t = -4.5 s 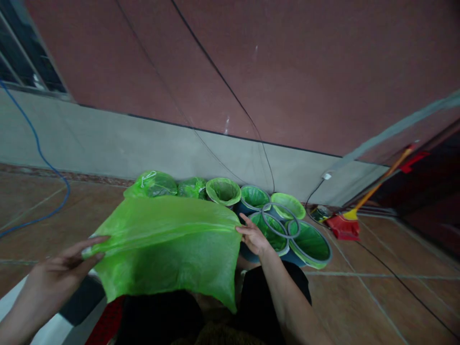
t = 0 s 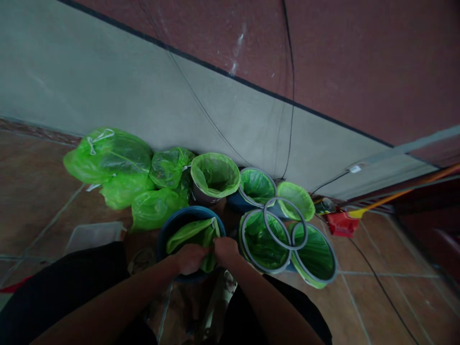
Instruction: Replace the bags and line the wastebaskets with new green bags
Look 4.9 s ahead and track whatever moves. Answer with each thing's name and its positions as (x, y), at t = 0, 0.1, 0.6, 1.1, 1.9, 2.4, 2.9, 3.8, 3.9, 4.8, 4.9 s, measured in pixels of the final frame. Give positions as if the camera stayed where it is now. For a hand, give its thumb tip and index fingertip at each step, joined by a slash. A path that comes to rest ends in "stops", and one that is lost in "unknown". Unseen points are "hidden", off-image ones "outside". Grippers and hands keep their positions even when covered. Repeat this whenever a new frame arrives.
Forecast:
green plastic bin bag: (195, 238) (196, 239) (197, 242) (198, 253) (202, 243) (193, 251) (189, 247) (192, 249) (194, 249) (195, 253) (196, 254)
left hand: (203, 260)/(213, 253) (198, 263)/(201, 264) (188, 246)/(186, 249) (172, 238)/(174, 235) (182, 235)/(182, 239) unknown
right hand: (217, 247)/(215, 249) (214, 262)/(214, 261) (215, 261)/(217, 260) (221, 275)/(224, 274) (229, 227)/(229, 232) (225, 231)/(229, 217) (215, 224)/(216, 218) (218, 235)/(214, 234) (227, 232)/(224, 230) (214, 221)/(214, 223) (219, 220)/(219, 223)

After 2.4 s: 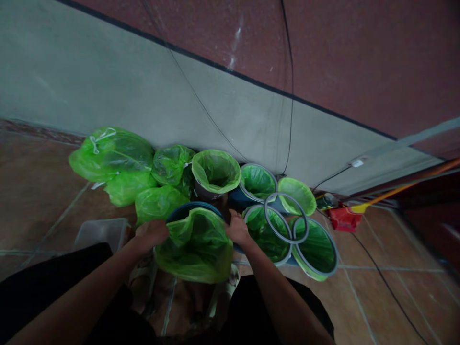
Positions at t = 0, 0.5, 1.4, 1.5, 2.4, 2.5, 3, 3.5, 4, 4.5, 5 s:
green plastic bin bag: (195, 245) (191, 241) (194, 243) (196, 243) (198, 246) (199, 247) (199, 252) (201, 253) (199, 252) (195, 255) (195, 251)
right hand: (226, 225)/(231, 212) (216, 219)/(217, 214) (219, 229)/(216, 229) (228, 226)/(226, 224) (215, 216)/(215, 218) (220, 215)/(221, 218) (217, 227)/(217, 211) (213, 215)/(211, 217) (207, 216)/(206, 219) (199, 223)/(197, 217) (206, 223)/(207, 209)

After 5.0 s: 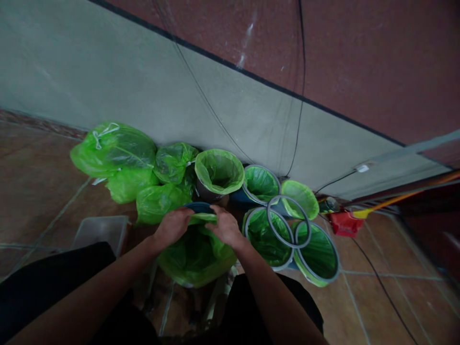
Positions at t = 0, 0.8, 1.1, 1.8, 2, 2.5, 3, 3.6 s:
right hand: (208, 224)/(210, 210) (215, 225)/(216, 216) (205, 223)/(203, 223) (214, 218)/(214, 219) (210, 228)/(212, 212) (216, 219)/(214, 223) (218, 235)/(221, 219) (214, 219)/(212, 218)

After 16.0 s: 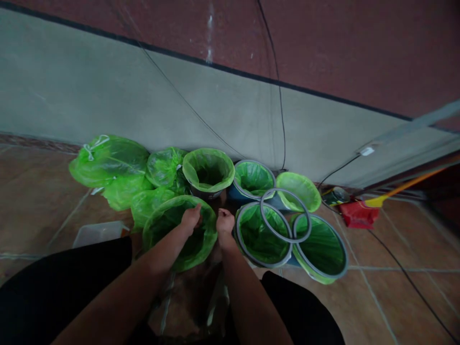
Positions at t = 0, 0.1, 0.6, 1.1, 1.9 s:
grey plastic bin ring: (285, 215) (285, 215) (285, 215) (285, 215) (186, 226)
left hand: (199, 205)/(202, 215) (201, 201)/(203, 209) (194, 200)/(195, 208) (197, 211)/(196, 215) (156, 206)/(158, 203)
right hand: (220, 211)/(216, 211) (215, 211)/(212, 211) (210, 219)/(210, 216) (271, 227)/(267, 224) (218, 232)/(226, 216)

